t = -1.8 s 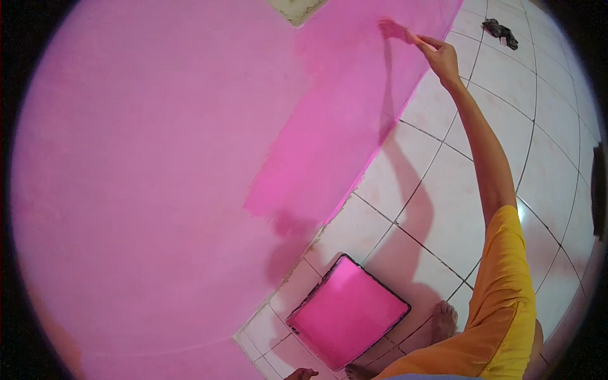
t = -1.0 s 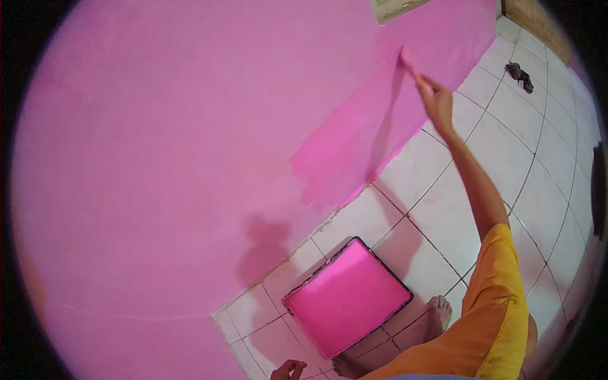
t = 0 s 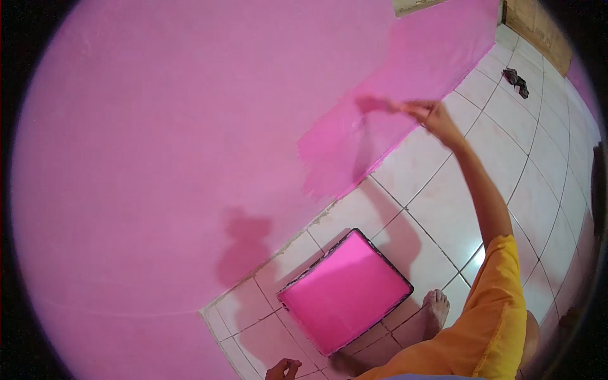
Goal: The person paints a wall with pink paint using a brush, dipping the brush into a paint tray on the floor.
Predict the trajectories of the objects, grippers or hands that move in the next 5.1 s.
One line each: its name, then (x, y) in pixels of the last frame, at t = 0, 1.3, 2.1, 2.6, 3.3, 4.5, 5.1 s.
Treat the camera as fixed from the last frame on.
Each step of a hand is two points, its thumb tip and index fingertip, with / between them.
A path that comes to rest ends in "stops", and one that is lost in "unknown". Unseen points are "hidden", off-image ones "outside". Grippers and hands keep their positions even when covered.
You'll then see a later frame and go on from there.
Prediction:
paint brush with pink bristles: (389, 106) (311, 196) (309, 217) (359, 156) (344, 169) (384, 161) (371, 181)
left hand: (295, 363)/(296, 364) (356, 378)/(353, 364) outside/(327, 375) outside/(327, 375) outside/(326, 379) outside outside
right hand: (405, 111)/(401, 109) (328, 210)/(327, 198) (331, 220)/(330, 209) (364, 170)/(371, 159) (351, 186)/(355, 175) (387, 175)/(388, 166) (375, 190)/(376, 182)

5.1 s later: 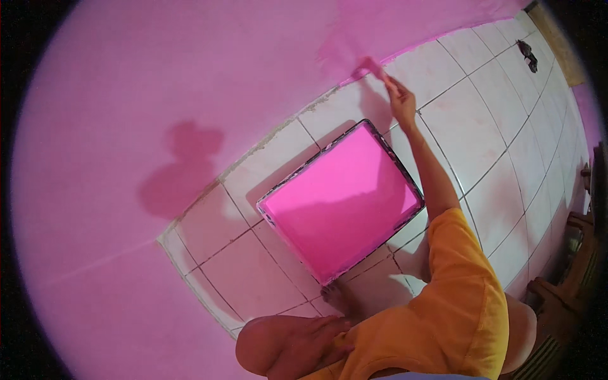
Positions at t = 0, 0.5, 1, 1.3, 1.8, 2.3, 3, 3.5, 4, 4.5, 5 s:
paint brush with pink bristles: (380, 74) (323, 117) (421, 70) (401, 129) (370, 180) (378, 184) (368, 179) (375, 166) (367, 168) (372, 95) (353, 88)
left hand: (350, 349)/(356, 331) (353, 343)/(357, 324) (350, 340)/(350, 317) (365, 350)/(360, 326) (370, 362)/(362, 339) (370, 361)/(364, 339) (370, 355)/(363, 334) (369, 356)/(364, 333) (361, 353)/(367, 330) (365, 353)/(365, 329) (340, 358)/(344, 332)
right hand: (384, 85)/(384, 78) (348, 115)/(343, 106) (419, 84)/(421, 77) (419, 127)/(413, 121) (383, 190)/(371, 183) (385, 188)/(379, 180) (394, 174)/(385, 171) (404, 150)/(396, 159) (392, 154)/(386, 157) (398, 108)/(387, 102) (368, 108)/(366, 100)

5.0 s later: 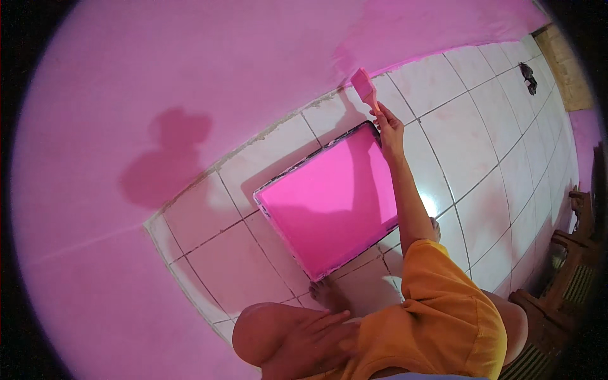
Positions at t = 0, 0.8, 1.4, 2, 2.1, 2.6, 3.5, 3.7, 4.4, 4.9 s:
paint brush with pink bristles: (368, 93) (368, 98) (361, 101) (316, 122) (340, 103) (290, 134) (288, 122) (286, 122) (279, 132) (340, 92)
black tray of pink paint: (335, 200) (341, 201) (384, 196) (404, 197) stops
left hand: (339, 351)/(344, 324) (294, 239)/(288, 224) (346, 241)/(337, 220) (350, 244)/(342, 224) (323, 239)/(317, 221) (292, 300)/(254, 237) (252, 360)/(202, 307) (243, 338)/(206, 291) (227, 320)/(205, 280) (232, 320)/(216, 288)
right hand: (379, 114)/(378, 106) (377, 115)/(376, 105) (366, 116)/(365, 106) (334, 132)/(329, 121) (353, 118)/(350, 107) (304, 142)/(301, 132) (300, 133)/(297, 121) (304, 130)/(297, 119) (299, 142)/(297, 127) (337, 107)/(338, 101)

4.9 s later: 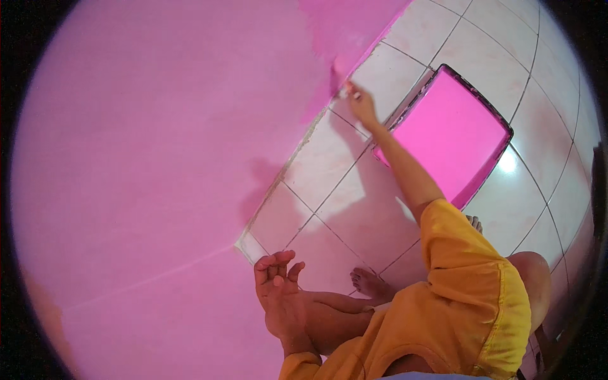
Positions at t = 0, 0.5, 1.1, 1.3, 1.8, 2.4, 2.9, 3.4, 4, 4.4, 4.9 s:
paint brush with pink bristles: (344, 79) (350, 76) (355, 68) (341, 76) (360, 56) (356, 52) (347, 72) (307, 117) (328, 105) (314, 118) (357, 55)
left hand: (277, 277)/(268, 257) (272, 278)/(265, 259) (274, 277)/(265, 258) (276, 277)/(267, 258) (275, 279)/(267, 260) (280, 268)/(271, 252) (284, 265)/(275, 248) stops
right hand: (347, 92)/(347, 87) (356, 89)/(352, 80) (357, 85)/(354, 75) (348, 90)/(348, 82) (362, 72)/(360, 65) (362, 67)/(361, 59) (359, 78)/(352, 70) (331, 118)/(322, 110) (344, 108)/(337, 100) (329, 126)/(324, 117) (359, 72)/(358, 62)

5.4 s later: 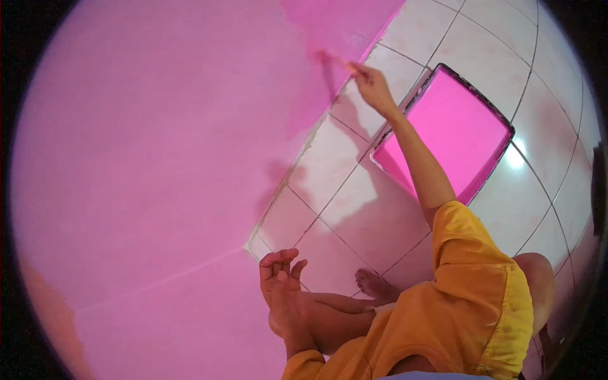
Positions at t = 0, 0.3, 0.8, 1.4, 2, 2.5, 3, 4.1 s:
paint brush with pink bristles: (340, 64) (306, 113) (348, 59) (336, 96) (340, 88) (309, 130) (315, 128) (352, 80)
right hand: (346, 78)/(342, 69) (321, 122)/(314, 110) (354, 79)/(352, 69) (350, 100)/(345, 92) (350, 99)/(347, 89) (329, 128)/(321, 121) (334, 128)/(327, 118) (361, 88)/(356, 80)

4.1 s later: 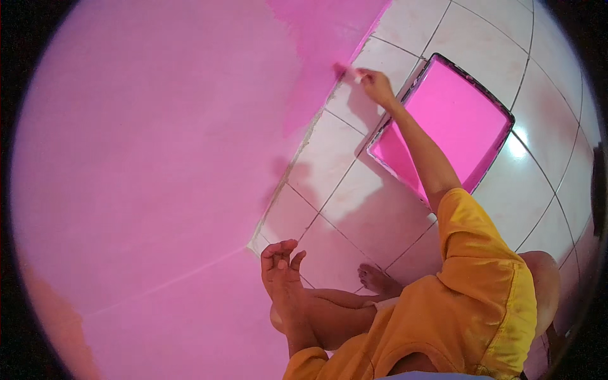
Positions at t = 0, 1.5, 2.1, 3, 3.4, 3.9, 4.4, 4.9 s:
paint brush with pink bristles: (350, 73) (378, 37) (442, 90) (483, 118) (463, 132) (445, 112) (338, 87) (282, 158)
left hand: (283, 258)/(275, 244) (311, 249)/(310, 234) (307, 305)/(310, 285) (286, 253)/(301, 275) (249, 278)/(260, 286) (328, 190)/(329, 181) (371, 157)/(382, 151) (371, 200)/(367, 183)
right hand: (360, 81)/(354, 73) (388, 46)/(381, 37) (448, 84)/(451, 78) (503, 128)/(493, 117) (478, 139)/(477, 129) (466, 125)/(456, 124) (352, 99)/(347, 89) (302, 151)/(296, 145)

